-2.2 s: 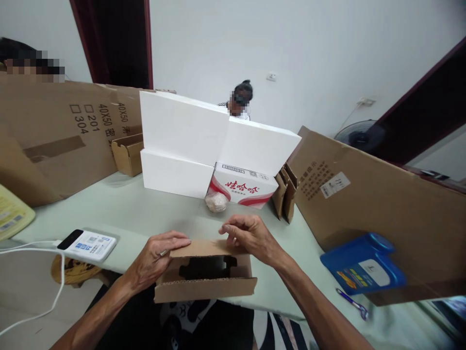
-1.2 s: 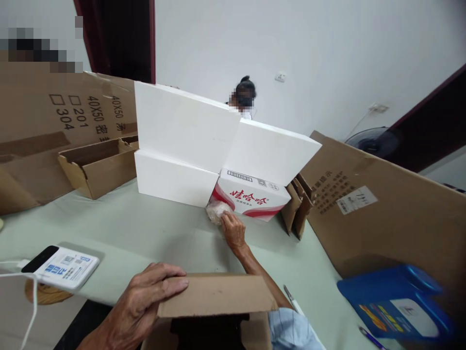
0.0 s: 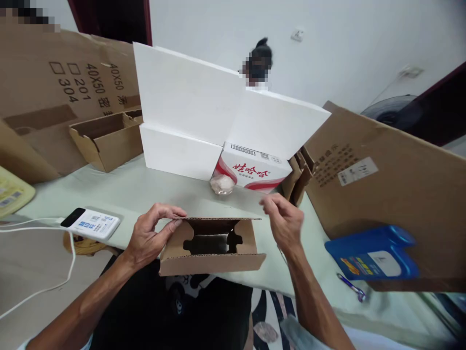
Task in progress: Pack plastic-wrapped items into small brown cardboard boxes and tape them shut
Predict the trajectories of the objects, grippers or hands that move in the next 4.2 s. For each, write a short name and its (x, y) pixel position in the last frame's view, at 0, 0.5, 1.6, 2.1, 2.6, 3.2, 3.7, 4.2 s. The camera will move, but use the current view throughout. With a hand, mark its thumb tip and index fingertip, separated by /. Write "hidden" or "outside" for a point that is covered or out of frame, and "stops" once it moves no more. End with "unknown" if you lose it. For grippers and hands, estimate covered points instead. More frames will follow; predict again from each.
small brown cardboard box: (211, 246) (213, 253) (218, 267) (218, 255) (215, 265) (221, 245) (259, 246) (367, 186)
left hand: (177, 218)/(177, 220) (171, 243)/(202, 233) unknown
right hand: (263, 198)/(256, 205) (230, 279)/(225, 247) (259, 281)/(272, 279) (267, 300)/(260, 286) (273, 276)/(271, 277) (262, 279)/(268, 247) (287, 288)/(289, 271) (352, 208)/(350, 218)

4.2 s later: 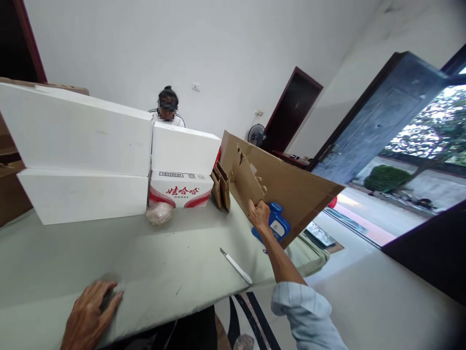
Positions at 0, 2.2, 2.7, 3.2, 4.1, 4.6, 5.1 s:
small brown cardboard box: (246, 182) (229, 186) stops
small brown cardboard box with torn flap: (12, 194) outside outside hidden (67, 343) (144, 297) (130, 317)
left hand: (120, 294)/(116, 287) outside outside outside (69, 309)/(85, 274) (93, 331)/(116, 279) outside/(99, 281)

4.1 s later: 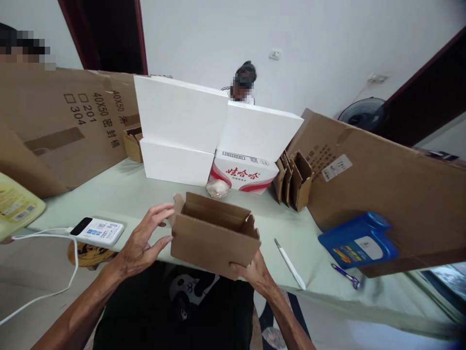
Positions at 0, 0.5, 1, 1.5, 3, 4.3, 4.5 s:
small brown cardboard box with torn flap: (215, 238) (216, 248) (213, 255) (206, 236) (203, 237) (209, 241) (209, 241)
left hand: (167, 234)/(177, 216) (175, 255)/(192, 228) (175, 264)/(185, 224) (184, 239)/(179, 209) (181, 253)/(188, 228) (186, 260)/(196, 231) (188, 260)/(196, 231)

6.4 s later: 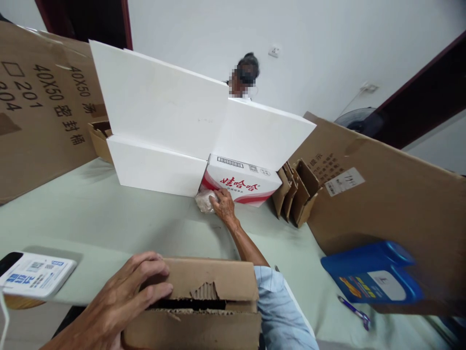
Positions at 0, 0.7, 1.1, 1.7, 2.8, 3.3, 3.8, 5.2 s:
small brown cardboard box with torn flap: (195, 303) (192, 298) (191, 301) (183, 335) (152, 339) outside outside (172, 349)
left hand: (158, 336)/(172, 291) (149, 325)/(168, 288) (147, 324)/(159, 280) (145, 348)/(146, 288) outside/(94, 322) outside/(112, 339) outside/(148, 332) outside/(129, 233)
right hand: (211, 196)/(210, 193) (213, 205)/(219, 191) (250, 270)/(231, 239) outside/(245, 288) outside/(196, 302) outside/(226, 330) outside outside/(249, 318)

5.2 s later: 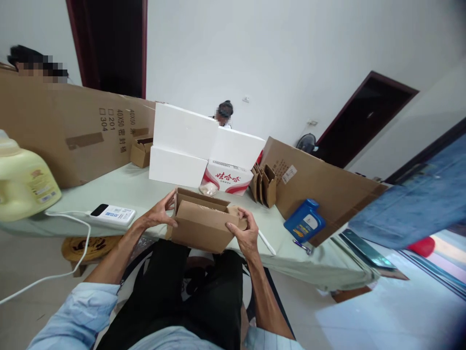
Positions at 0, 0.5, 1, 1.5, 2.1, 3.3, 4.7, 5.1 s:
small brown cardboard box with torn flap: (206, 223) (205, 221) (213, 221) (315, 200) (296, 193) (270, 191) hidden hidden
small brown cardboard box with taped flap: (143, 153) (143, 153) (143, 153) (143, 153) (143, 153) (143, 153) (155, 150) (158, 152)
left hand: (179, 224)/(178, 186) (186, 212)/(167, 186) (187, 208)/(174, 189) (178, 228)/(178, 224) (180, 220)/(177, 219) (184, 225)/(181, 223) (126, 164)/(124, 163) (126, 172)/(125, 178)
right hand: (228, 221)/(236, 209) (226, 231)/(231, 217) (230, 245)/(229, 253) (303, 229)/(295, 240) (289, 210)/(295, 211) (269, 199)/(272, 199) unknown

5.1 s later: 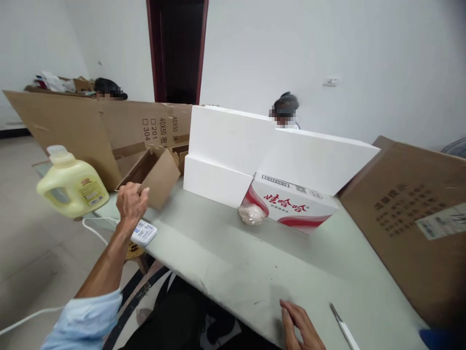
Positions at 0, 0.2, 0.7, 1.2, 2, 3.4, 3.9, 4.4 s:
small brown cardboard box with taped flap: (151, 179) (183, 193) (229, 268) (235, 265) (223, 258) (227, 262) (212, 251) (221, 254)
white utility knife: (345, 329) (345, 329) (345, 329) (345, 329) (345, 329) hidden (346, 344) (348, 320)
left hand: (147, 188)/(146, 194) (166, 211)/(164, 219) (201, 247)/(199, 249) (183, 281)/(213, 260) (189, 286)/(196, 225) (187, 280)/(209, 245) (191, 274)/(202, 239) (190, 280)/(202, 239)
right hand: (284, 311)/(277, 303) (280, 300)/(279, 288) (258, 324)/(276, 267) (283, 287)/(260, 284) (272, 275)/(271, 254) (266, 253)/(262, 248) (333, 343)/(339, 340) (351, 325)/(341, 317)

